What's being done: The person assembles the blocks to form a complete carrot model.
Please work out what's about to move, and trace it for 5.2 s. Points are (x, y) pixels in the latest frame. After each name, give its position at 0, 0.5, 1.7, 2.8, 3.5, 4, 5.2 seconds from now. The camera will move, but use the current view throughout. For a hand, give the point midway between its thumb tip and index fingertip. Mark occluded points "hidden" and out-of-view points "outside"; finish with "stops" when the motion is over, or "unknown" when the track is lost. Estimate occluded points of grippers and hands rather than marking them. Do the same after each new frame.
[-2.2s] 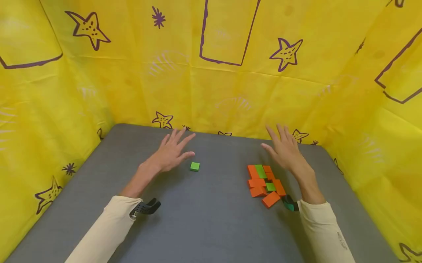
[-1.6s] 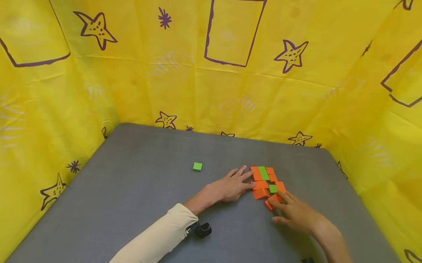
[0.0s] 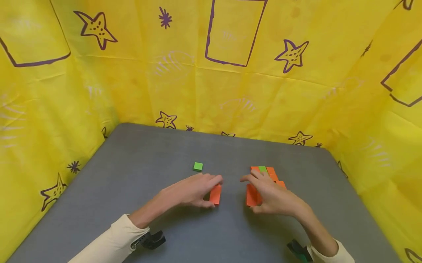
orange rectangular block: (252, 195) (226, 201) stops
orange rectangular block: (281, 186) (281, 186) (281, 186) (285, 191) (275, 193) (235, 200) (233, 200)
left hand: (217, 198) (210, 206) (209, 204) (217, 212) stops
right hand: (244, 197) (219, 204) (215, 204) (280, 198) (272, 200) (232, 205) (226, 207)

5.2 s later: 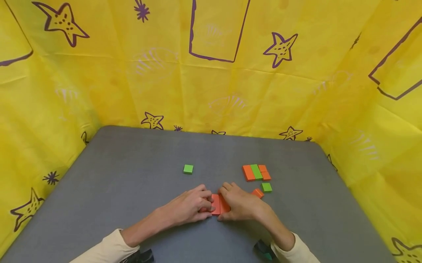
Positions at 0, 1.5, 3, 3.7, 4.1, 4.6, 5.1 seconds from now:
small orange square block: (266, 175) hidden (212, 220) stops
small orange square block: (262, 168) (262, 168) (262, 168) (262, 168) (268, 173) (276, 180) (274, 188)

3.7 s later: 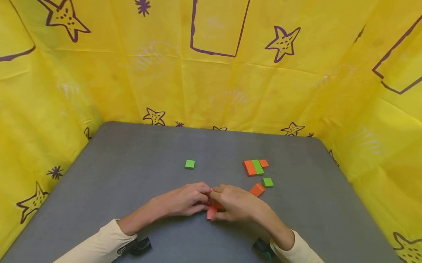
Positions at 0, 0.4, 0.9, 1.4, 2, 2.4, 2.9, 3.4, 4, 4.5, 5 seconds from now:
small orange square block: (264, 164) (270, 169) (277, 176) (275, 184) (226, 214) stops
orange rectangular block: (250, 168) (250, 168) (250, 168) (250, 168) (250, 168) (250, 168) (250, 168) (247, 168) (240, 180) (220, 229) (217, 225)
right hand: (212, 211) (255, 164) (275, 179) (275, 189) (228, 216) (222, 217) (223, 211) (245, 182) (244, 184) (228, 228) (214, 229)

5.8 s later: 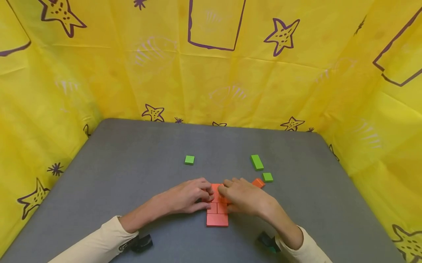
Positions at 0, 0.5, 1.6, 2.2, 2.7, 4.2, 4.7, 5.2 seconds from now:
orange triangular block: (258, 183) (254, 184) (249, 173) (222, 216) (215, 228) (217, 231) stops
green rectangular block: (257, 162) (257, 162) (257, 162) (257, 162) (257, 162) (251, 159) (216, 175) (215, 177)
right hand: (225, 207) (257, 180) (249, 178) (225, 220) (216, 237) (251, 165) (218, 177) (214, 178)

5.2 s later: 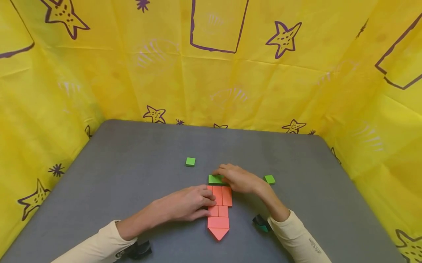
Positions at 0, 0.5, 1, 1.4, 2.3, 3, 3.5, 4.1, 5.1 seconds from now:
small green square block: (270, 179) (270, 179) (270, 179) (267, 178) (261, 175) (229, 175) stops
left hand: (211, 212) (210, 212) (210, 212) (210, 212) (210, 212) (210, 213) (210, 213) (210, 213) (188, 162)
right hand: (216, 180) (215, 181) (214, 182) (226, 177) (264, 177) (228, 178) (226, 179) (227, 195) (226, 197)

